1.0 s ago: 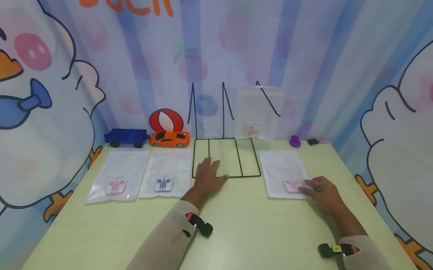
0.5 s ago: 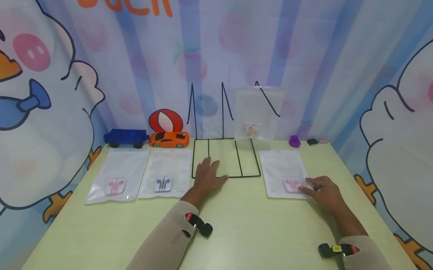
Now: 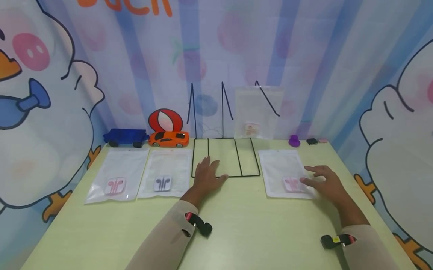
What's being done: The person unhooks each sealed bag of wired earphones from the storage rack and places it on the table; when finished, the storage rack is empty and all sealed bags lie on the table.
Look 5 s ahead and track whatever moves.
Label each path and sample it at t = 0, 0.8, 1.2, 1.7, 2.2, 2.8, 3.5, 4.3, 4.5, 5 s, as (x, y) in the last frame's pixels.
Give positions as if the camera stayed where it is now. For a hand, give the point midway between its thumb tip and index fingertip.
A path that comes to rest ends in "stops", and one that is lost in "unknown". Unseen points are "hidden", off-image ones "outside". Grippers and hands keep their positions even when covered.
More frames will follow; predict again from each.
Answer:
sealed bag of pink earphones: (258, 113) (258, 113) (258, 113) (258, 113) (258, 114) (258, 115) (264, 120) (274, 127) (275, 131) (278, 137)
right hand: (295, 171) (274, 145) (270, 134) (261, 133) (257, 135) (256, 135) (269, 137) (281, 143) (283, 145) (286, 151)

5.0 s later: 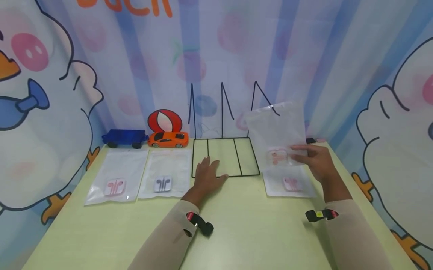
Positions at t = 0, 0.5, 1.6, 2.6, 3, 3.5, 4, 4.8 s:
sealed bag of pink earphones: (277, 137) (279, 140) (293, 154) (319, 164) (321, 170) (324, 171) stops
right hand: (285, 150) (287, 155) (299, 166) (320, 175) (326, 174) (330, 174) (328, 175) (335, 173)

